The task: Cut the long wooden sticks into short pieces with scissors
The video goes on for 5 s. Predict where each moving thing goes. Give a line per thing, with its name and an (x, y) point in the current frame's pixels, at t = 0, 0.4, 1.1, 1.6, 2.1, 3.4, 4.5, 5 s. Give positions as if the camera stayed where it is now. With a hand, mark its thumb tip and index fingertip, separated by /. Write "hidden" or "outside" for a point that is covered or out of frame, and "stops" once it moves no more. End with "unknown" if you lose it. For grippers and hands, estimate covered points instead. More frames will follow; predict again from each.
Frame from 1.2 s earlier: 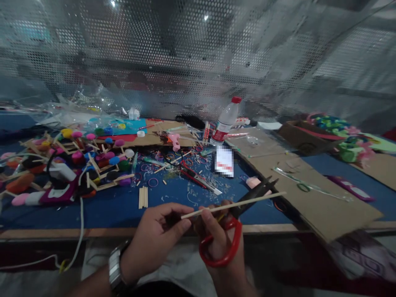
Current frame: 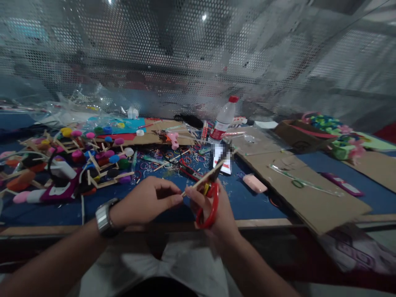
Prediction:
red-handled scissors: (209, 191) (194, 140) (187, 147) (187, 149) (189, 147) (190, 147) (183, 154) (184, 153)
long wooden stick: (209, 173) (178, 137) (177, 150) (178, 154) (179, 154) (179, 155) (177, 153) (178, 151)
short wooden stick piece: hidden (173, 162) (174, 171) (174, 175) (175, 178) (174, 179) (173, 177) (172, 177)
left hand: (184, 198)/(183, 202) (182, 161)/(177, 169) (182, 172)/(178, 174) (182, 177)/(181, 178) (183, 178)/(183, 180) (181, 180)/(182, 181) (181, 180)/(176, 182) (179, 179)/(177, 179)
right hand: (184, 188)/(200, 183) (175, 146)/(187, 140) (172, 158)/(180, 149) (175, 164)/(181, 152) (174, 163)/(183, 149) (174, 161)/(184, 150) (172, 170)/(180, 157) (171, 167)/(181, 155)

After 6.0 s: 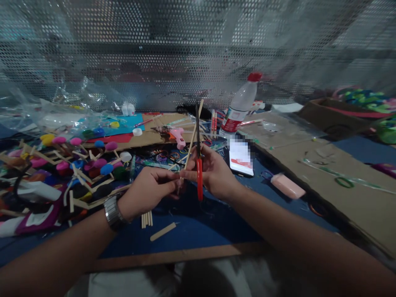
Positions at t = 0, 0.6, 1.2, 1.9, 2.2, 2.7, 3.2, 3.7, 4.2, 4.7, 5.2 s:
red-handled scissors: (199, 155) (202, 151) (202, 159) (198, 155) (200, 153) (200, 150) (200, 150) (200, 151) (206, 150) (201, 158) (214, 170)
long wooden stick: (192, 144) (186, 141) (167, 132) (186, 151) (186, 151) (187, 151) (189, 151) (189, 150) (178, 140) (175, 133) (159, 122)
short wooden stick piece: (179, 186) (175, 180) (167, 169) (178, 186) (178, 188) (178, 188) (178, 188) (179, 188) (172, 178) (170, 173) (162, 163)
left hand: (187, 184)/(185, 189) (183, 181)/(180, 187) (177, 165)/(173, 170) (186, 184)/(185, 190) (190, 189)/(184, 191) (188, 188)/(184, 192) (189, 188)/(185, 193) (191, 191)/(184, 193) (180, 174)/(179, 179) (177, 169)/(176, 174) (169, 160)/(168, 165)
right hand: (178, 176)/(192, 156) (189, 163)/(194, 154) (204, 152)/(186, 159) (178, 178)/(191, 161) (178, 177)/(193, 158) (179, 177)/(193, 156) (180, 176)/(194, 155) (180, 174)/(194, 155) (198, 149)/(196, 148) (195, 156)/(183, 154) (211, 170)/(188, 167)

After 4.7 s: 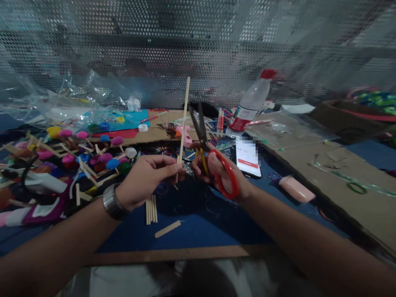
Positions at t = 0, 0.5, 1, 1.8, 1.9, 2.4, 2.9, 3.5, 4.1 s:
red-handled scissors: (210, 155) (225, 167) (219, 175) (221, 182) (222, 182) (219, 183) (215, 184) (215, 187) (219, 190)
long wooden stick: (184, 129) (169, 116) (189, 133) (199, 143) (199, 144) (200, 142) (202, 140) (204, 143) (207, 138)
short wooden stick piece: (178, 169) (168, 159) (177, 172) (181, 180) (181, 180) (181, 177) (181, 172) stops
left hand: (185, 165)/(184, 171) (176, 156)/(176, 161) (186, 171)/(185, 176) (191, 179)/(192, 185) (192, 180)/(192, 186) (189, 179)/(189, 184) (183, 176)/(183, 183) stops
right hand: (206, 153)/(191, 151) (224, 168)/(196, 163) (223, 188)/(197, 175) (224, 196)/(200, 185) (224, 195)/(203, 188) (218, 197)/(198, 185) (208, 193)/(194, 186) (205, 197)/(197, 193) (207, 195)/(199, 188)

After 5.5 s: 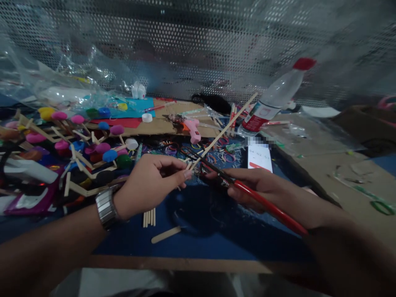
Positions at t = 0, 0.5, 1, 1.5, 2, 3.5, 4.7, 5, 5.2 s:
red-handled scissors: (236, 185) (233, 182) (216, 189) (215, 199) (216, 199) (222, 191) (222, 207) (222, 203) (222, 203)
long wooden stick: (218, 138) (242, 123) (249, 130) (259, 135) (264, 132) (259, 120) (298, 146) (286, 138) (299, 147)
short wooden stick piece: (186, 173) (184, 194) (180, 197) (180, 197) (180, 197) (180, 197) hidden hidden hidden
left hand: (193, 174)/(190, 177) (184, 195)/(185, 194) (185, 166)/(181, 190) (199, 176)/(194, 156) (198, 166)/(195, 159) (185, 167)/(185, 189) (191, 182)/(195, 201) (190, 181)/(193, 192) (187, 181)/(197, 192)
right hand: (222, 191)/(205, 182) (216, 187)/(202, 165) (205, 195)/(196, 179) (204, 201)/(194, 181) (203, 202)/(193, 178) (208, 203)/(197, 179) (213, 203)/(208, 197) (210, 203)/(206, 194) (210, 206)/(206, 194)

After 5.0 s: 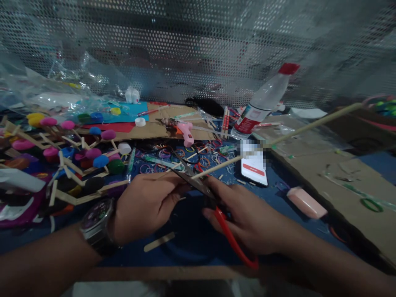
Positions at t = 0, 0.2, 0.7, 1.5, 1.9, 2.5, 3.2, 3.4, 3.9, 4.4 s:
long wooden stick: (272, 142) (285, 150) (285, 156) (285, 157) (286, 137) (284, 158) (287, 137) (288, 137) (277, 138) (291, 139)
left hand: (181, 186)/(185, 197) (178, 186)/(189, 197) (179, 188)/(188, 202) (181, 188)/(186, 203) (178, 186)/(187, 203) (179, 189)/(186, 205) (185, 187)/(191, 199) (182, 186)/(191, 197) (182, 187)/(183, 206) (182, 190)/(184, 211)

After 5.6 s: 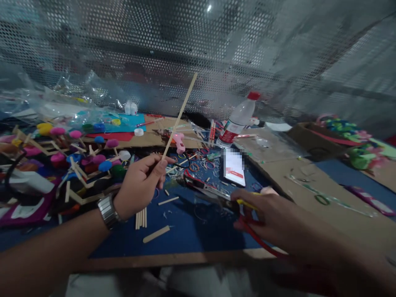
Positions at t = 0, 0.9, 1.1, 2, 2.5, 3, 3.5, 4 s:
red-handled scissors: (238, 210) (217, 215) (215, 220) stops
long wooden stick: (178, 120) (198, 153) (202, 154) (200, 154) (213, 180) (214, 182) (207, 165) (203, 149)
left hand: (168, 158)/(172, 164) (175, 170)/(175, 173) (177, 172)/(174, 177) (175, 169)/(174, 178) (179, 186)/(172, 201) (182, 184)/(175, 207) (173, 165)/(171, 184) (169, 160)/(167, 165)
right hand: (234, 218)/(229, 203) (214, 205)/(207, 199) (200, 189)/(194, 181) (188, 187)/(182, 183) (194, 186)/(191, 192) (195, 186)/(191, 197) (193, 184)/(188, 174) (199, 193)/(192, 182)

